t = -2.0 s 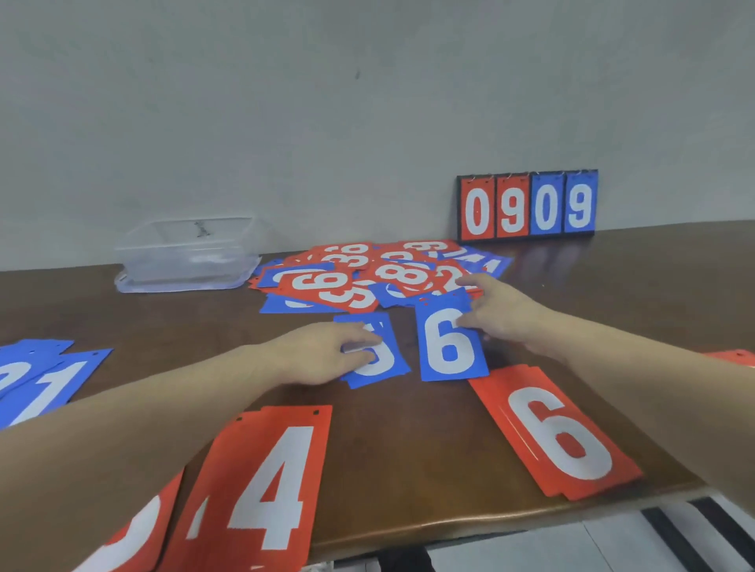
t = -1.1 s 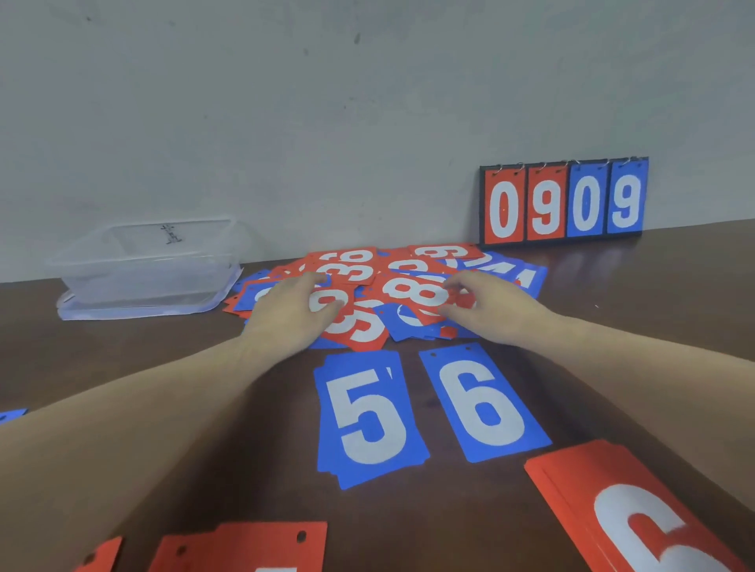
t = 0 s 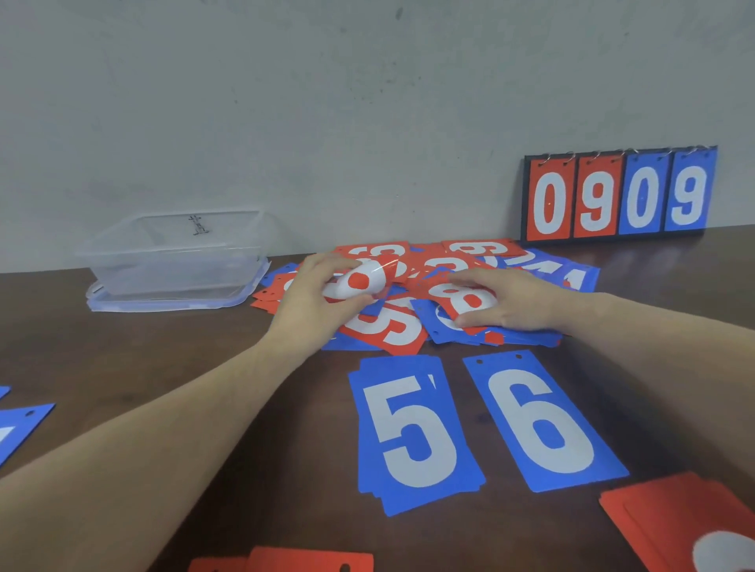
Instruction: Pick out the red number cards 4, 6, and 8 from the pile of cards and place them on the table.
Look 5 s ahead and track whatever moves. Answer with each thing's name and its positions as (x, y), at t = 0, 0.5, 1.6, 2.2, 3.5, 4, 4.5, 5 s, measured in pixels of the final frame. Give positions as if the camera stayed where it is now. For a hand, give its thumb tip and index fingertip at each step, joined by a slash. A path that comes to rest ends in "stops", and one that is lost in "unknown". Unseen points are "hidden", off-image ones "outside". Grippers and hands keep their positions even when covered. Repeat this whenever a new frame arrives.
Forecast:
red number 6 card: (357, 280) (373, 300) (321, 535) outside outside outside stops
red number 8 card: (466, 302) (478, 285) (550, 438) (682, 562) outside outside outside hidden
left hand: (373, 295)/(361, 262) (345, 279)/(351, 252) (319, 423)/(314, 353) outside/(429, 489) outside outside (593, 393)/(596, 375) (403, 294)/(389, 277)
right hand: (454, 319)/(447, 277) (484, 283)/(480, 224) (550, 443)/(571, 316) (664, 440)/(674, 371) outside outside (707, 398)/(682, 370) (521, 309)/(515, 287)

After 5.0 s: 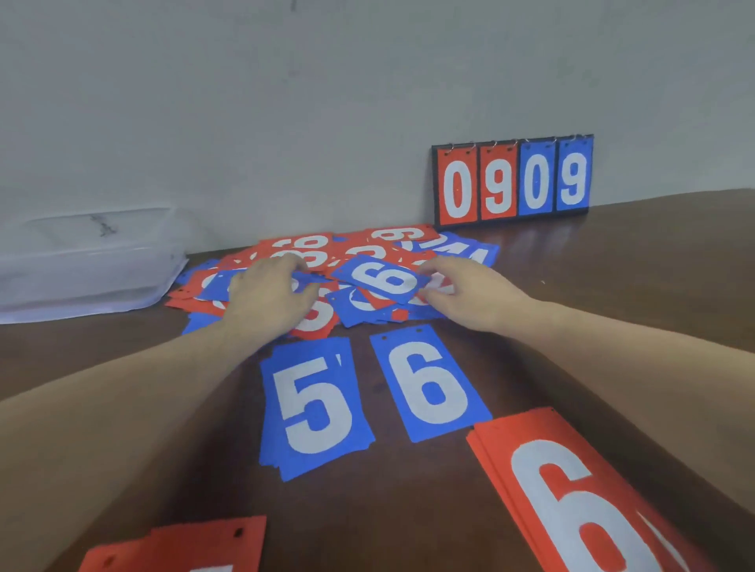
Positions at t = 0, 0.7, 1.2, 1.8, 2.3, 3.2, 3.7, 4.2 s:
blue number 0 card: (230, 284) (289, 278) (295, 276) (273, 263) (315, 306) outside outside outside
blue number 6 card: (383, 278) (385, 280) (391, 280) (414, 256) (420, 280) (225, 393) outside outside
left hand: (315, 282)/(303, 267) (293, 289)/(283, 260) (297, 288)/(286, 254) (282, 268)/(270, 241) (288, 300)/(309, 224) outside outside outside
right hand: (420, 288)/(418, 268) (377, 295)/(383, 262) (376, 292)/(378, 255) (418, 259)/(412, 210) (423, 287)/(446, 197) (240, 381)/(254, 344) outside outside

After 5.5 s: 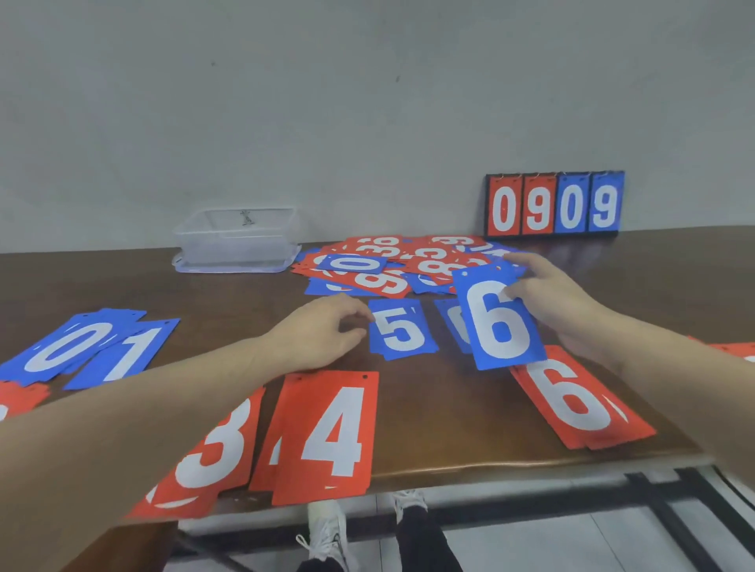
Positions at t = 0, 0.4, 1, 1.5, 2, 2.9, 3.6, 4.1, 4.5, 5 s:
blue number 6 card: (498, 316) (497, 308) (460, 322) stops
blue number 0 card: (353, 263) (353, 263) (353, 263) (353, 263) (369, 256) (345, 258) (158, 306) (82, 326) (95, 339) (91, 335)
red number 8 card: (439, 268) (439, 268) (439, 268) (439, 268) (443, 264) (426, 242) (271, 302) (208, 307) (217, 311) (288, 333)
left hand: (360, 329)/(373, 317) (393, 317)/(401, 308) (388, 293)/(397, 285) (369, 259)/(345, 241) (370, 266)/(352, 243) (342, 278)/(322, 206) (118, 327)/(116, 251) (22, 331)/(42, 291) (48, 342)/(76, 310) (180, 338)/(203, 318)
right hand: (500, 288)/(503, 263) (503, 284)/(506, 262) (475, 295)/(474, 269) (439, 268)/(444, 253) (440, 272)/(447, 244) (447, 231)/(441, 222) (292, 282)/(284, 279) (222, 305)/(233, 277) (232, 305)/(230, 280) (303, 310)/(294, 279)

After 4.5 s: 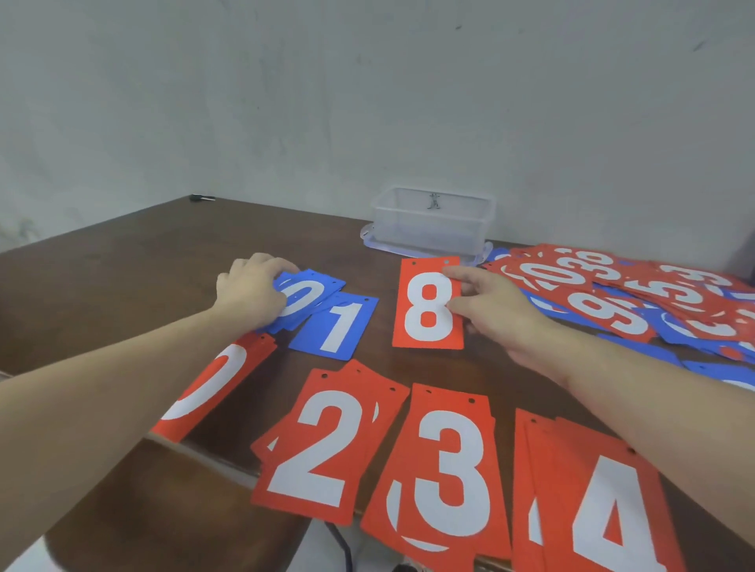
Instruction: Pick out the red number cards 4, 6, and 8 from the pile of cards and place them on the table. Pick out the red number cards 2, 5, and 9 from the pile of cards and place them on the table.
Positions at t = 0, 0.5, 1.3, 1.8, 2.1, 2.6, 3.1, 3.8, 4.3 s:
red number 8 card: (428, 304) (545, 369) outside outside outside outside stops
red number 0 card: (550, 275) (550, 275) (550, 275) (550, 275) (550, 275) (550, 275) (550, 275) (571, 282) (584, 278)
left hand: (273, 294)/(296, 268) (403, 329)/(427, 312) (717, 430)/(747, 416) outside outside outside (681, 316)/(685, 297) (614, 283)/(568, 264) (605, 288)/(575, 251)
right hand: (446, 302)/(443, 272) (556, 337)/(546, 294) outside outside outside outside outside outside/(754, 311) outside

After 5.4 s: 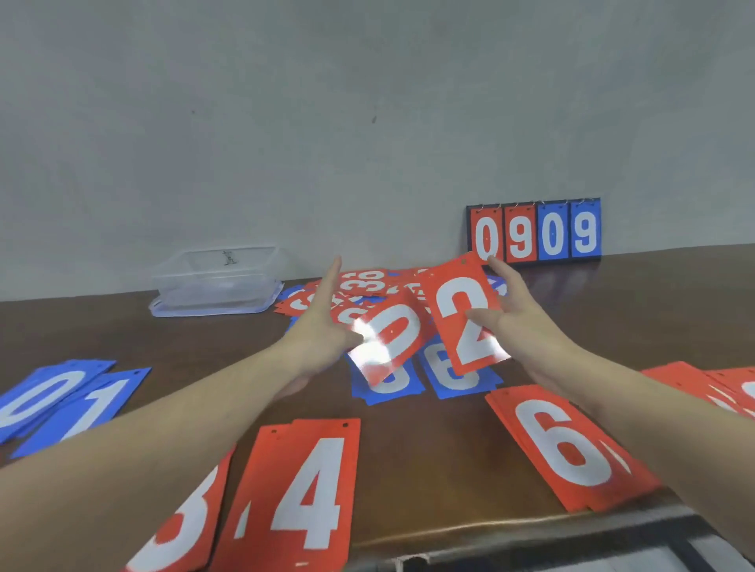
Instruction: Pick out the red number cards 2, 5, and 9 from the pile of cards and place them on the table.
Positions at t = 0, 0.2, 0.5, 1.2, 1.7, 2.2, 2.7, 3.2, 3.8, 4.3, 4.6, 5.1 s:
red number 0 card: (388, 336) (357, 337) (292, 352) (65, 412) outside outside outside stops
red number 2 card: (467, 316) (448, 326) (398, 335) (233, 376) (179, 373) (133, 396) (217, 383) (312, 399) (206, 413) (37, 496) (55, 543) (55, 543)
left hand: (356, 340)/(339, 257) (314, 360)/(314, 291) (258, 356)/(269, 339) outside/(17, 380) outside outside (94, 433)/(123, 409) (205, 419)/(231, 405) (79, 426)/(105, 411) (10, 427)/(50, 406) (43, 415)/(74, 396) (267, 349)/(281, 338)
right hand: (467, 309)/(484, 258) (454, 308)/(451, 279) (400, 315)/(402, 290) (242, 351)/(247, 327) (190, 348)/(196, 326) (150, 366)/(156, 343) (241, 343)/(236, 331) (325, 370)/(330, 322) (230, 378)/(231, 344) (107, 422)/(119, 411) (120, 438)/(138, 402) (360, 344)/(359, 332)

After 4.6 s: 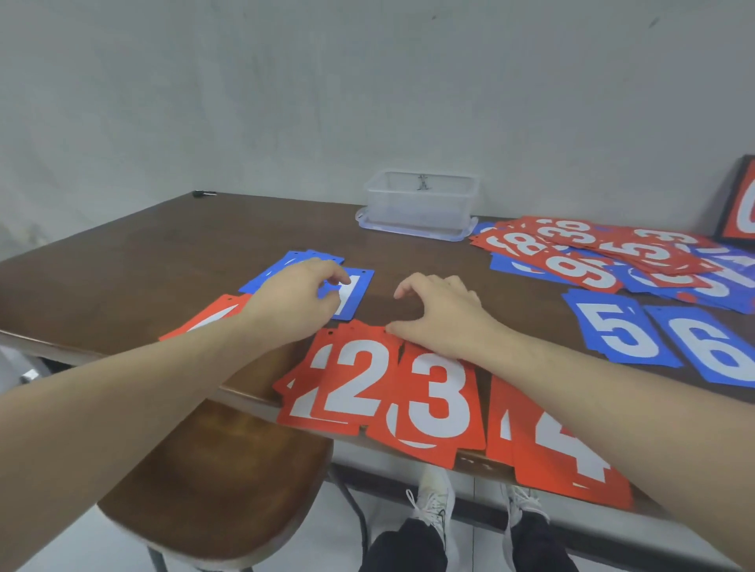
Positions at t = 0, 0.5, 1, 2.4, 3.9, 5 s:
red number 9 card: (579, 271) (579, 271) (579, 271) (584, 265) (521, 303) (668, 394)
red number 5 card: (638, 250) (638, 250) (638, 250) (664, 269) (669, 312) outside
left hand: (329, 288)/(346, 279) (504, 278)/(515, 270) (568, 259)/(566, 248) (582, 265)/(573, 233) (510, 290)/(496, 224) (645, 345)/(684, 297)
right hand: (386, 322)/(394, 297) (612, 296)/(613, 283) (720, 276)/(722, 248) (656, 275)/(653, 243) (691, 297)/(706, 274) outside

